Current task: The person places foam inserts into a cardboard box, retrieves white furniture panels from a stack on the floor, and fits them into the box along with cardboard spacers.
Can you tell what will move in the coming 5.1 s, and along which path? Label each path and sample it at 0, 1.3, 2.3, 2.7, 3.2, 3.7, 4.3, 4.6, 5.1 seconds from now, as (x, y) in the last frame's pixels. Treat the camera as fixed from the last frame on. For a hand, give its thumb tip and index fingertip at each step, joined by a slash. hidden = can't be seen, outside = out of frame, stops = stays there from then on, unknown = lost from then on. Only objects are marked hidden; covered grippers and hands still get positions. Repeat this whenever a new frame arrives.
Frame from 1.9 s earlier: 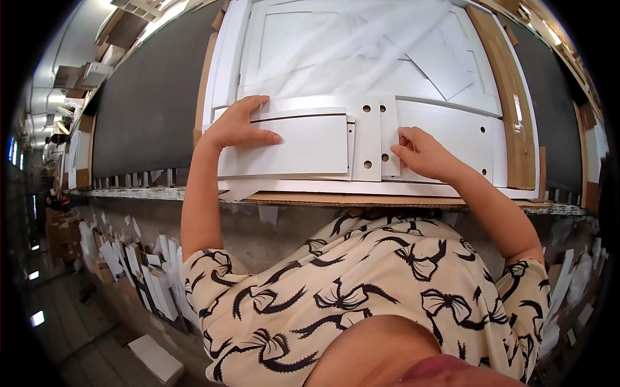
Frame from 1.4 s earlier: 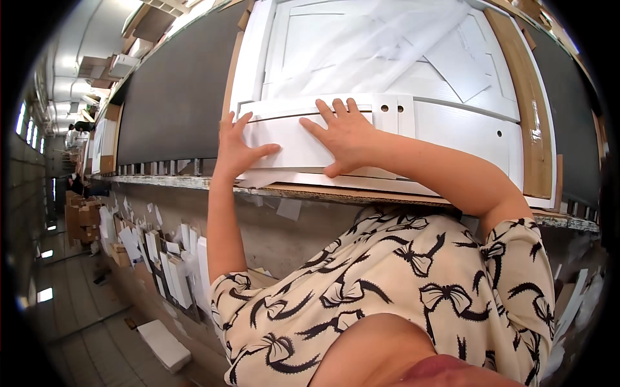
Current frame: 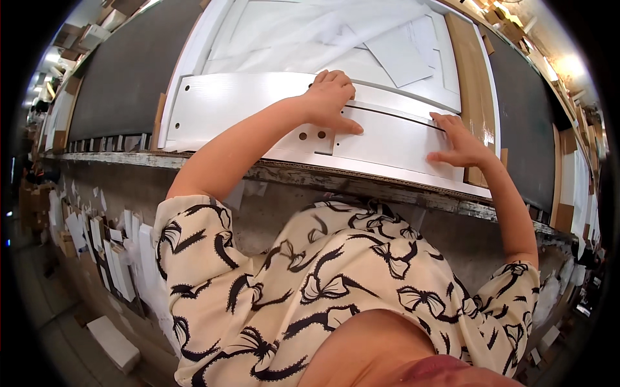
long white foam sheet: hidden (144, 277) (144, 277) (144, 277) (144, 277) (143, 242) (131, 267) (125, 285) (140, 308)
white foam strip: hidden hidden hidden hidden hidden hidden (154, 275) (127, 254) (137, 269)
left hand: (357, 131)/(349, 98) (225, 295)/(226, 295) (178, 286)/(185, 287) (141, 288)/(146, 290) (169, 309)/(171, 307) (202, 343)/(201, 345) (139, 259)/(143, 259) (129, 249)/(135, 251) (164, 288)/(166, 286)
right hand: (432, 158)/(432, 113) (352, 56)/(365, 43) (132, 258)/(129, 259) (136, 177)/(137, 173) (121, 230)/(122, 229) (148, 233)/(141, 233) (130, 238)/(132, 239) (120, 250)/(125, 250) (130, 264)/(132, 260)

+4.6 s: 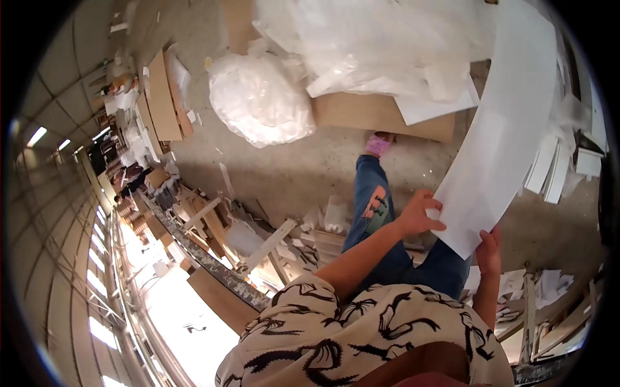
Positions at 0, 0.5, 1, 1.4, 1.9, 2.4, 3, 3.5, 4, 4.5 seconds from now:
long white foam sheet: (509, 126) (349, 99) (265, 93) (268, 107) (407, 333) outside outside (263, 381) (261, 383) (269, 382)
white foam strip: (480, 203) (418, 171) (395, 183) (373, 189) (348, 345) outside (249, 348) (255, 333) (254, 334) hidden
short white foam strip: hidden hidden hidden (226, 106) (297, 355) outside outside (264, 377) (268, 378) (254, 375)
left hand: (441, 229)/(439, 211) (334, 143)/(335, 143) (266, 91)/(262, 96) (249, 104)/(248, 105) (322, 300)/(356, 282) (306, 385)/outside (279, 386)/(281, 386) (272, 378)/(279, 377) (274, 381)/(281, 379) (265, 370)/(272, 369)
right hand: (482, 232)/(484, 213) (420, 218)/(440, 206) (394, 241)/(422, 230) (367, 235)/(400, 226) (318, 339)/(350, 343) (283, 375)/outside (235, 338)/(238, 344) (240, 324)/(250, 329) (244, 325)/(251, 329) (244, 353)/(244, 358)

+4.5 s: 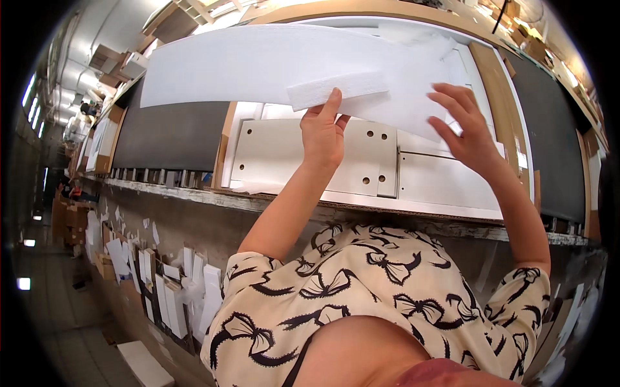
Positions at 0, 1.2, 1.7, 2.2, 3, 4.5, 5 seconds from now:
long white foam sheet: (291, 66) (227, 89) (229, 88) (221, 91) (248, 109) (341, 155) (325, 147)
white foam strip: hidden (412, 137) (412, 137) (412, 137) (392, 132) hidden hidden
short white foam strip: (337, 89) (359, 160) (352, 160) (332, 148) (332, 148) hidden hidden
small white rectangular panel: (432, 95) (432, 95) (432, 95) (432, 95) (432, 95) (432, 95) (393, 76)
left hand: (335, 93)/(330, 89) (217, 102)/(211, 95) (214, 104)/(208, 99) (210, 108)/(206, 103) (233, 121)/(224, 114) (304, 163)/(292, 124) (300, 162)/(289, 123)
right hand: (434, 122)/(432, 96) (368, 148)/(384, 143) (364, 176)/(370, 150) (397, 218)/(396, 191) (430, 135)/(424, 129) (426, 92)/(442, 86) (393, 106)/(409, 79)

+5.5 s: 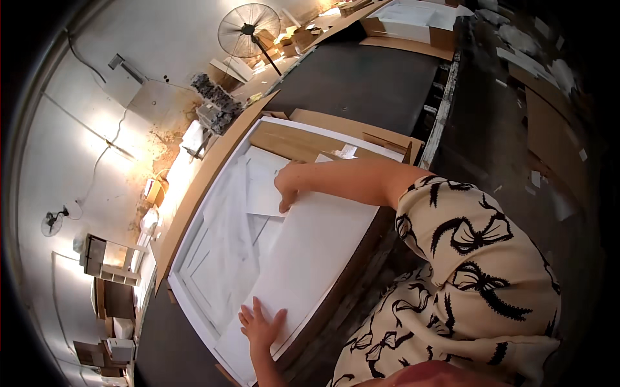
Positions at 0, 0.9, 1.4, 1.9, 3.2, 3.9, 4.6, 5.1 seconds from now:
long white foam sheet: (300, 266) (303, 241) (290, 274) (289, 283) (283, 277) (283, 277) hidden hidden
white foam strip: hidden hidden (323, 177) (315, 184) (292, 200) hidden hidden hidden
small white rectangular panel: (264, 184) (296, 121) (256, 152) (290, 226) (290, 226) (290, 226) hidden hidden
left hand: (285, 314)/(253, 301) (280, 286)/(258, 260) (274, 309)/(273, 272) (275, 270)/(258, 260) (269, 275)/(257, 270) (222, 282)/(215, 278) (494, 214)/(497, 211) (492, 235)/(493, 236)
right hand: (286, 205)/(293, 192) (289, 94)/(293, 98) (270, 135)/(266, 139) (326, 169)/(325, 163) (309, 216)/(297, 204) (411, 176)/(404, 165) (473, 364)/(471, 367) (387, 325)/(382, 327)

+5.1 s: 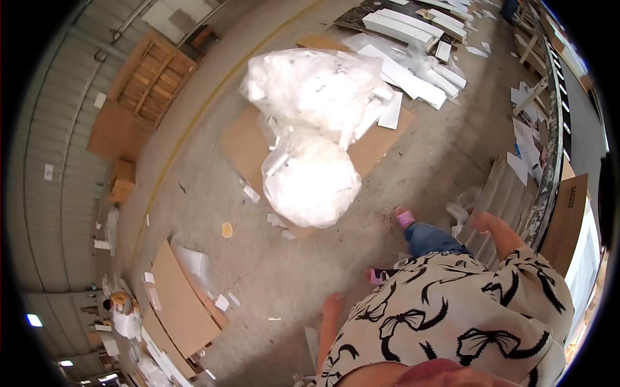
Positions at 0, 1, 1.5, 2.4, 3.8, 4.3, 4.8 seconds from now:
long brown cardboard spacer: (315, 45) (315, 45) (315, 45) (342, 60) (419, 29) (503, 121) (537, 231)
long brown cardboard spacer: (327, 42) (327, 42) (327, 42) (350, 50) (427, 38) (365, 28) (335, 149)
left hand: (342, 297)/(337, 292) (392, 120)/(386, 120) (371, 47)/(366, 48) (339, 53)/(321, 56) (449, 58)/(427, 63) (511, 126)/(500, 154) (529, 195)/(514, 229)
right hand: (477, 231)/(480, 228) (490, 151)/(491, 154) (440, 78)/(442, 80) (344, 56)/(343, 48) (441, 39)/(442, 48) (380, 24)/(374, 32) (338, 116)/(337, 135)

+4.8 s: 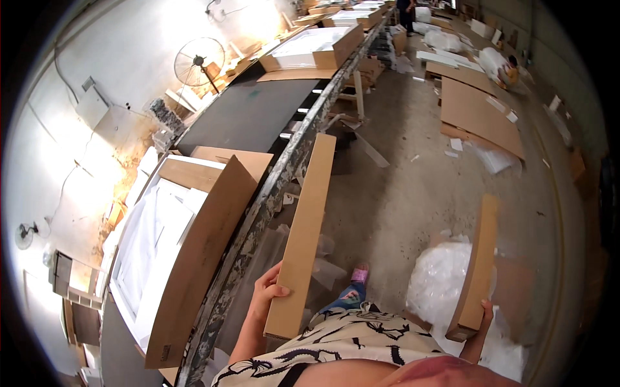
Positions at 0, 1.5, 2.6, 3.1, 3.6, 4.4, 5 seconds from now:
long brown cardboard spacer: (303, 232) (326, 22) (329, 27) (322, 25) (322, 22) (338, 14) (375, 11)
long brown cardboard spacer: (479, 266) (371, 15) (331, 35) stops
left hand: (286, 291)/(292, 261) (327, 37)/(323, 41) (344, 28)/(337, 34) (335, 28)/(327, 35) (332, 26)/(324, 34) (344, 21)/(340, 25) (377, 20)/(370, 19)
right hand: (484, 300)/(476, 289) (389, 12)/(385, 16) (345, 34)/(341, 31) (338, 35)/(336, 33) (343, 43)/(337, 39) (339, 33)/(338, 35) (373, 14)/(372, 17)

